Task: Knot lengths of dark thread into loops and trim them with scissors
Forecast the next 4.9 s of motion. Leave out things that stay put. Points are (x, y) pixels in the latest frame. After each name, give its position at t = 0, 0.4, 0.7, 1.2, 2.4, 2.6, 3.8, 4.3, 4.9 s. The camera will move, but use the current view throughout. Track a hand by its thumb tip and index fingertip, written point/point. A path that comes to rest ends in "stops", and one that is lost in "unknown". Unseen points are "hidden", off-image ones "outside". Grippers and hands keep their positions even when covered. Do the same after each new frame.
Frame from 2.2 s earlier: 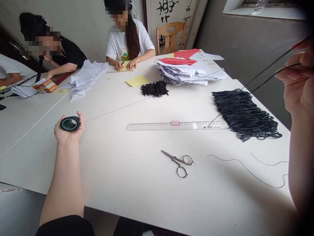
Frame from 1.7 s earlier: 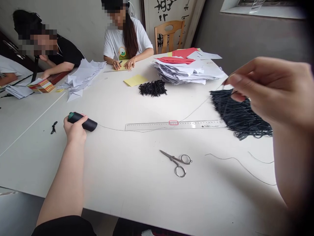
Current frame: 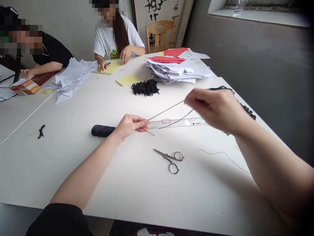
small metal scissors: (168, 158) (168, 158) (168, 158) (168, 158) (168, 158) (165, 157) (160, 144) (161, 144) (163, 146)
length of dark thread: (174, 106) (208, 92) (179, 127) (183, 100) (180, 121) stops
left hand: (151, 121)/(150, 123) (142, 129)/(146, 120) (180, 120)/(178, 115) (166, 123)/(164, 125) (158, 129)/(154, 132) (158, 129)/(153, 132) (158, 127)/(152, 129) (159, 127)/(152, 130) (155, 126)/(152, 129)
right hand: (192, 100)/(192, 107) (237, 69)/(234, 74) (187, 114)/(186, 120) (204, 88)/(202, 94) (184, 136)/(187, 135) (177, 166)/(170, 162) (157, 154)/(170, 154) (159, 152)/(172, 151) (163, 159)/(168, 150)

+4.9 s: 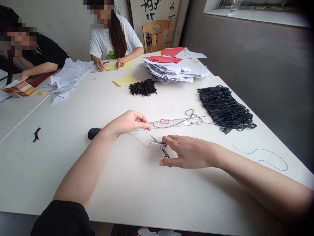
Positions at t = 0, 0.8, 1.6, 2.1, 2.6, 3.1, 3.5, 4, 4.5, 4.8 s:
small metal scissors: (162, 147) (166, 166) stops
length of dark thread: (178, 123) (175, 121) (162, 124) (162, 128) (150, 103) (155, 109) (162, 118) (162, 116) (161, 118) (161, 119)
left hand: (152, 127)/(150, 130) (149, 121)/(146, 123) (136, 131)/(138, 128) (162, 130)/(159, 132) (113, 105)/(110, 106) (119, 114)/(114, 116) (128, 121)/(124, 123) (129, 121)/(124, 122) (123, 122)/(120, 122) (123, 122)/(121, 122)
right hand: (162, 161)/(166, 151) (166, 155)/(166, 151) (166, 122)/(169, 129) (163, 127)/(167, 134) (188, 101)/(191, 108) (203, 106)/(203, 109) (213, 109)/(206, 111) (211, 112)/(211, 114) (216, 113)/(209, 113) (212, 123)/(208, 115)

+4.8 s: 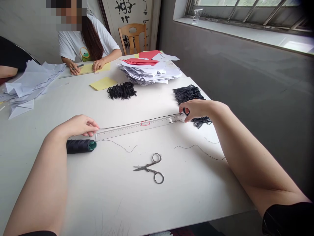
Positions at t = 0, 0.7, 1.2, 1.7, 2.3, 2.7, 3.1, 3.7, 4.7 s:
length of dark thread: (140, 122) (140, 122) (141, 122) (141, 122) (131, 127) (132, 124) (132, 123) stops
left hand: (101, 130)/(99, 130) (95, 133)/(93, 132) unknown
right hand: (186, 121)/(182, 114) (185, 120)/(183, 116) (185, 119)/(182, 116) (168, 113)/(168, 115) (145, 127)/(142, 129) (150, 135)/(144, 142) (149, 133)/(143, 135) (147, 131)/(143, 127) (149, 133)/(148, 135)

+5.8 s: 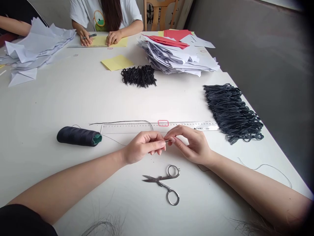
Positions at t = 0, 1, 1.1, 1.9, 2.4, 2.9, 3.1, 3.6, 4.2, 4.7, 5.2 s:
right hand: (172, 139)/(169, 140) (168, 136)/(166, 140) (168, 136)/(166, 140) (168, 136)/(168, 137) (168, 135)/(168, 139) stops

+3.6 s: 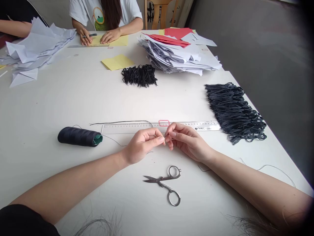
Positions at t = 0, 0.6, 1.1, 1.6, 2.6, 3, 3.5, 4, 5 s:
left hand: (165, 137)/(163, 146) (164, 139)/(160, 146) (164, 139)/(161, 146) (164, 138)/(160, 146) (164, 138)/(160, 146) (163, 138)/(160, 146) (163, 138)/(160, 146) (166, 135)/(165, 143) (169, 135)/(169, 144)
right hand: (170, 132)/(170, 135) (170, 132)/(171, 135) (169, 132)/(170, 136) (169, 134)/(171, 137) (169, 137)/(170, 138) (169, 136)/(170, 139) (168, 136)/(169, 138) (171, 132)/(164, 130) (172, 132)/(165, 131)

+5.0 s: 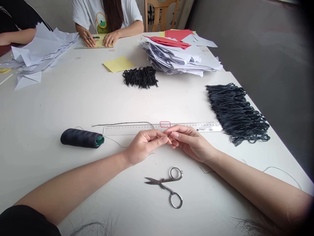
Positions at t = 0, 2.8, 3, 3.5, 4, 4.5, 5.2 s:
length of dark thread: (151, 123) (221, 90) (147, 96) (142, 108) stops
left hand: (171, 137)/(170, 145) (84, 74)/(85, 77) (88, 94)/(86, 95) (93, 108)/(88, 106) (86, 103)/(81, 96) (102, 115)/(98, 103) (72, 107)/(68, 91)

